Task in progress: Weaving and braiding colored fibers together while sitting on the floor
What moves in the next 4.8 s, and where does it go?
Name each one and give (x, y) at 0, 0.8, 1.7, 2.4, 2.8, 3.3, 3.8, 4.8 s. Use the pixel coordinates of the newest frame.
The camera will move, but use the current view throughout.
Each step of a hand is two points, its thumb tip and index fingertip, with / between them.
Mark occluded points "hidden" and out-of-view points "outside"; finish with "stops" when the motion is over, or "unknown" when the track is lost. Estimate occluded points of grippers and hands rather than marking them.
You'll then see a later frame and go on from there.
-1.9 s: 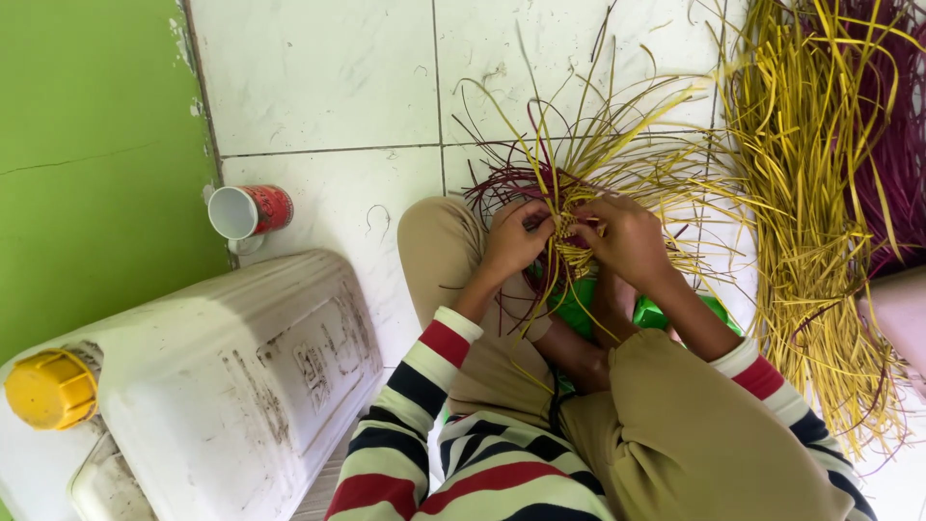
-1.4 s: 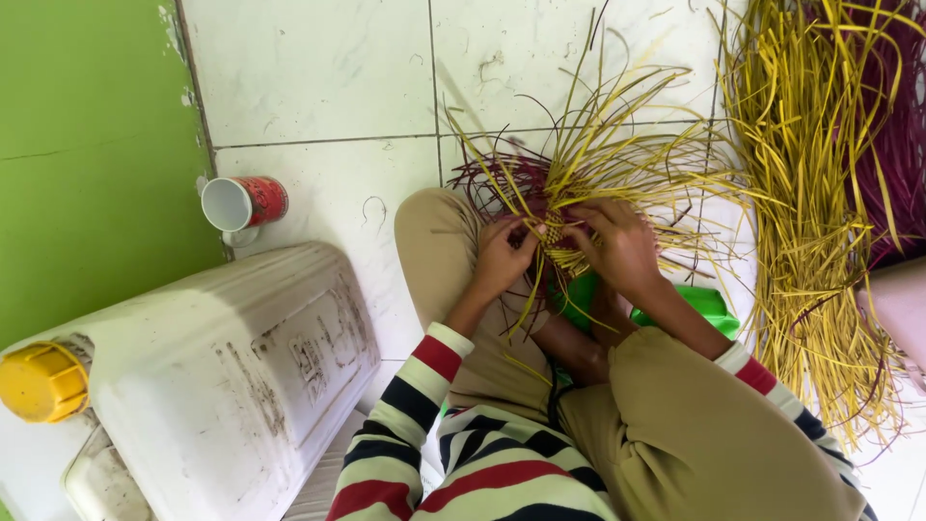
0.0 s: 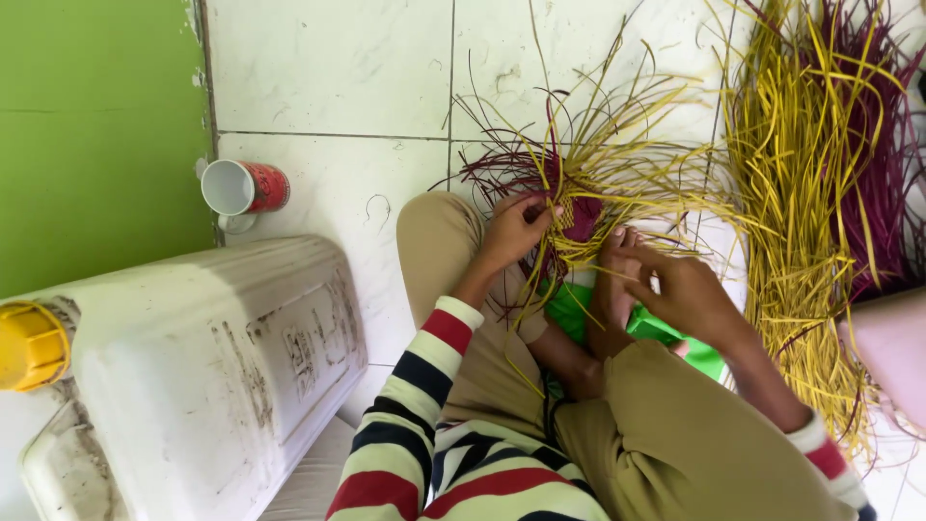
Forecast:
left hand: (558, 201)/(546, 215) (567, 201)/(564, 210) (561, 209)/(554, 205) stops
right hand: (617, 289)/(613, 266) (559, 243)/(563, 232) (684, 288)/(645, 276) (585, 237)/(585, 224) (581, 222)/(577, 213) (563, 237)/(567, 232) (562, 235)/(566, 228) (572, 208)/(569, 198)

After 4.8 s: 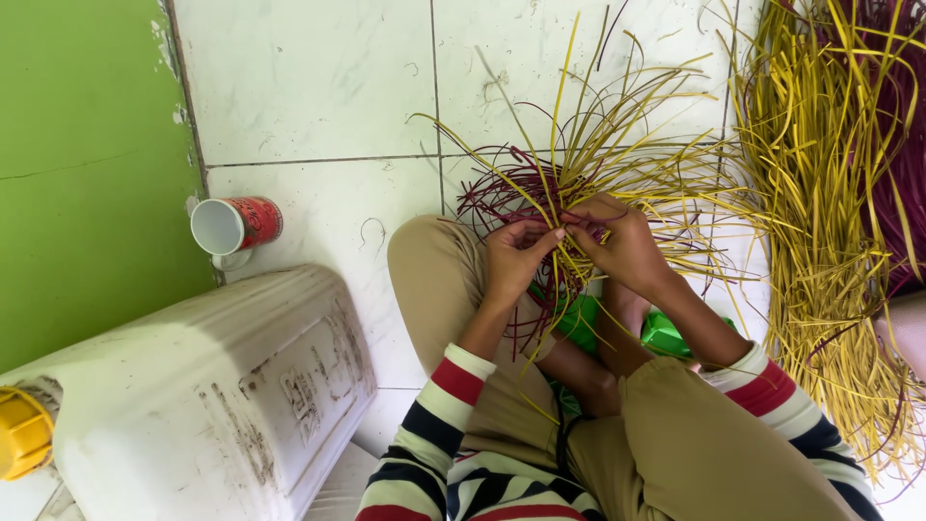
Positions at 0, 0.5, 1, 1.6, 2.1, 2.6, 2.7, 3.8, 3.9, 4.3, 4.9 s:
left hand: (564, 229)/(555, 228) (561, 228)/(555, 223) (562, 223)/(551, 232) (557, 213)/(553, 234) (568, 202)/(551, 246) (561, 208)/(553, 239) (571, 212)/(557, 238) (556, 207)/(558, 221) stops
right hand: (570, 228)/(566, 219) (568, 231)/(553, 216) (573, 241)/(576, 231) (566, 254)/(571, 248) (566, 254)/(570, 247) (566, 252)/(570, 246) (567, 253)/(571, 246) (578, 265)/(571, 251) (583, 266)/(572, 253) (589, 261)/(575, 247) (585, 256)/(577, 248)

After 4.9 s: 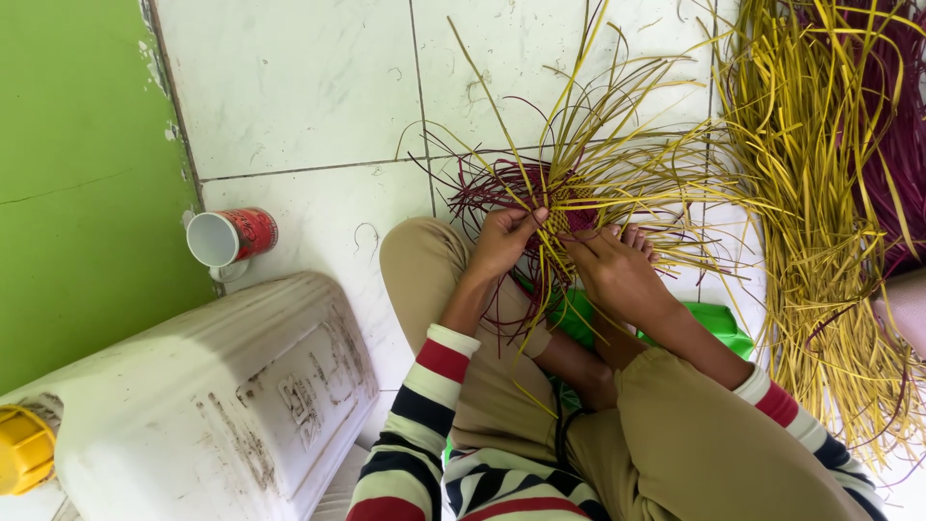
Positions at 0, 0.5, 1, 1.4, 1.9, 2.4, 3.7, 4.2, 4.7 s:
single maroon fiber strand: hidden hidden hidden hidden hidden hidden hidden (875, 166) (658, 304)
left hand: (547, 207)/(548, 224) (551, 207)/(552, 221) (550, 209)/(552, 223) (541, 211)/(543, 230) (545, 209)/(546, 234) (558, 221)/(550, 239) (460, 275)/(447, 252) (565, 269)/(574, 252) (639, 328)/(644, 319)
right hand: (573, 253)/(564, 245) (570, 251)/(563, 241) (568, 248)/(559, 230) (565, 248)/(560, 230) (562, 244)/(555, 225) (802, 169)/(804, 158) (892, 167)/(889, 157) (878, 168)/(868, 155) (679, 286)/(692, 282)

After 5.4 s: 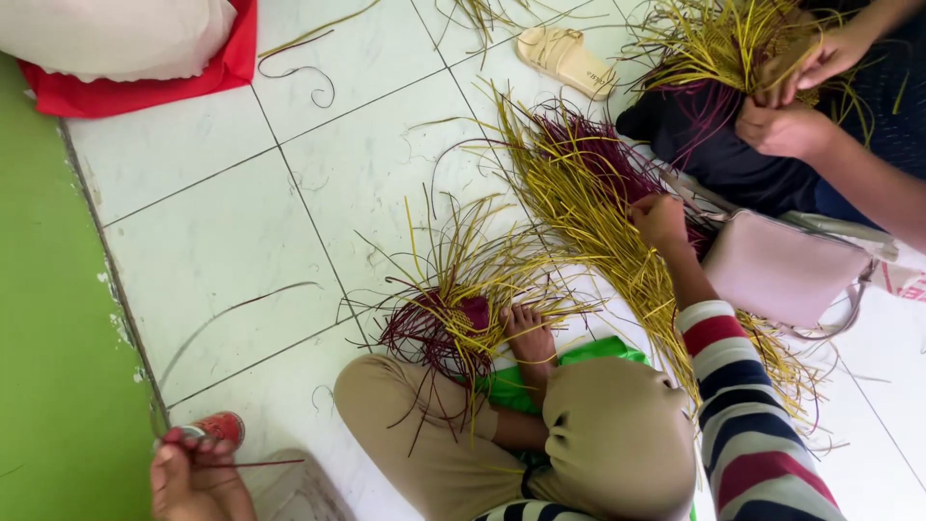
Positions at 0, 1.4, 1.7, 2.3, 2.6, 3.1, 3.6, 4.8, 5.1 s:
single maroon fiber strand: (162, 391) (176, 421) (170, 424) (302, 367) (262, 389) (276, 377) (265, 375) (329, 389) (343, 375)
single yellow fiber strand: (632, 214) (353, 317) (363, 305) (349, 351) (345, 348) (364, 373) (338, 332) (375, 322) (379, 341)
left hand: (177, 446)/(176, 439) (215, 390)/(218, 384) (217, 386)/(221, 375) (342, 351)/(336, 348) (306, 363)/(300, 360) (328, 361)/(323, 357) (235, 374)/(237, 339) (372, 368)/(366, 360) (371, 358)/(361, 345)
right hand: (634, 208)/(630, 207) (493, 250)/(502, 255) (528, 215)/(535, 208) (363, 351)/(348, 345) (385, 339)/(374, 344) (384, 362)/(380, 360) (376, 275)/(367, 278) (384, 323)/(384, 325) (391, 331)/(390, 331)

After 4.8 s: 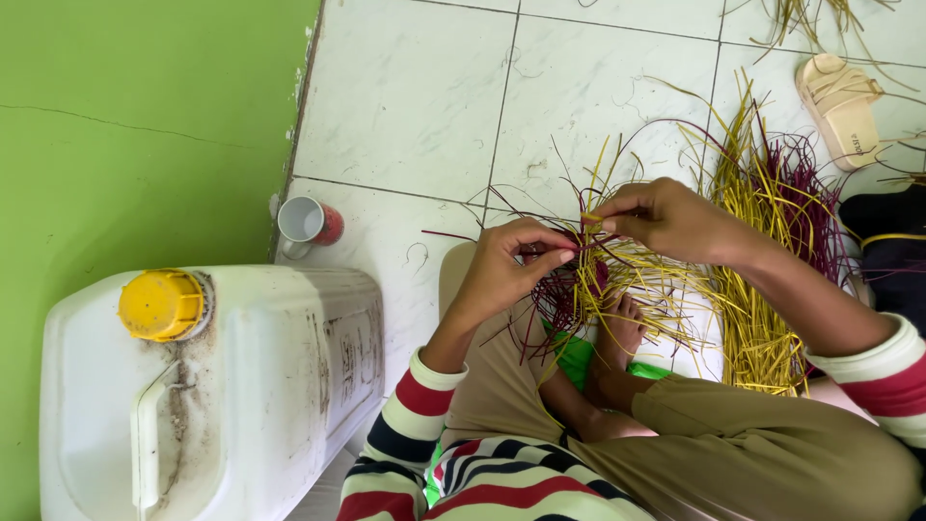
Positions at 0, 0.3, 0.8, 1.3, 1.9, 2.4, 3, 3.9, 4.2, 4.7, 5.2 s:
single maroon fiber strand: (521, 246) (530, 244) (531, 242) (530, 239) (533, 234) (536, 235) (575, 258) (533, 270) (535, 305) (510, 270) (503, 270)
single yellow fiber strand: (590, 219) (585, 237) (581, 235) (580, 234) (583, 225) (585, 230) (664, 256) (593, 275) (596, 320) (585, 268) (587, 269)
left hand: (571, 254)/(573, 244) (571, 246)/(575, 229) (567, 241)/(571, 232) (556, 239)/(557, 232) (555, 242)/(561, 224) (563, 239)/(570, 228) (580, 262)/(581, 264) (576, 271)/(573, 274) (581, 308)/(575, 311) (574, 262)/(571, 262) (573, 260)/(576, 259)
right hand: (603, 225)/(591, 227) (598, 236)/(592, 236) (596, 237)/(587, 237) (603, 235)/(595, 229) (615, 228)/(601, 221) (612, 230)/(599, 225) (760, 248)/(751, 252) (602, 281)/(601, 273) (612, 320)/(598, 321) (591, 272)/(591, 264) (596, 270)/(594, 262)

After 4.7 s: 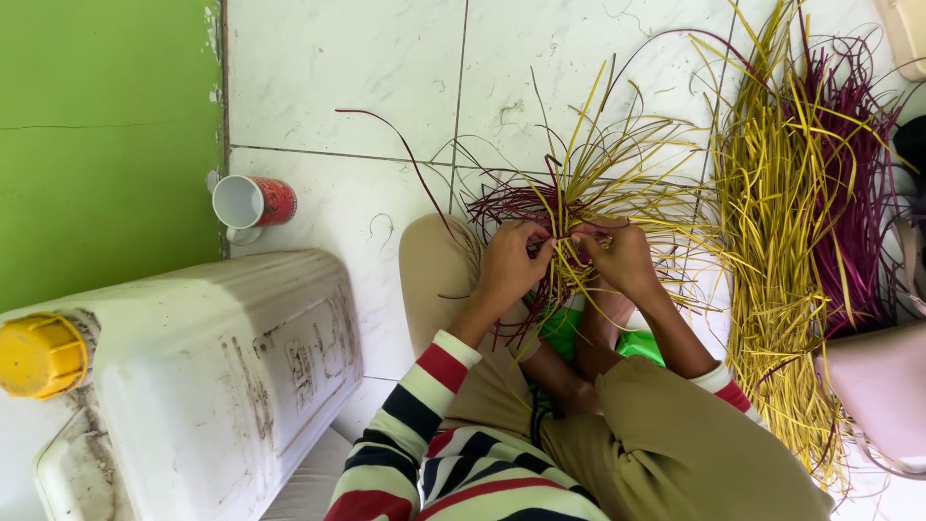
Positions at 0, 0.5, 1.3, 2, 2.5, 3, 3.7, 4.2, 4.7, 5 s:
single maroon fiber strand: (477, 246) (469, 247) (450, 228) (436, 207) (433, 202) (433, 197) (428, 193) stops
right hand: (575, 240)/(574, 230) (579, 238)/(577, 229) (568, 237)/(569, 232) (561, 255)/(559, 236) (565, 256)/(555, 244) (557, 227)/(559, 224) (560, 229)/(561, 223) (565, 244)/(560, 241) (563, 219)/(557, 214) (561, 228)/(564, 223)

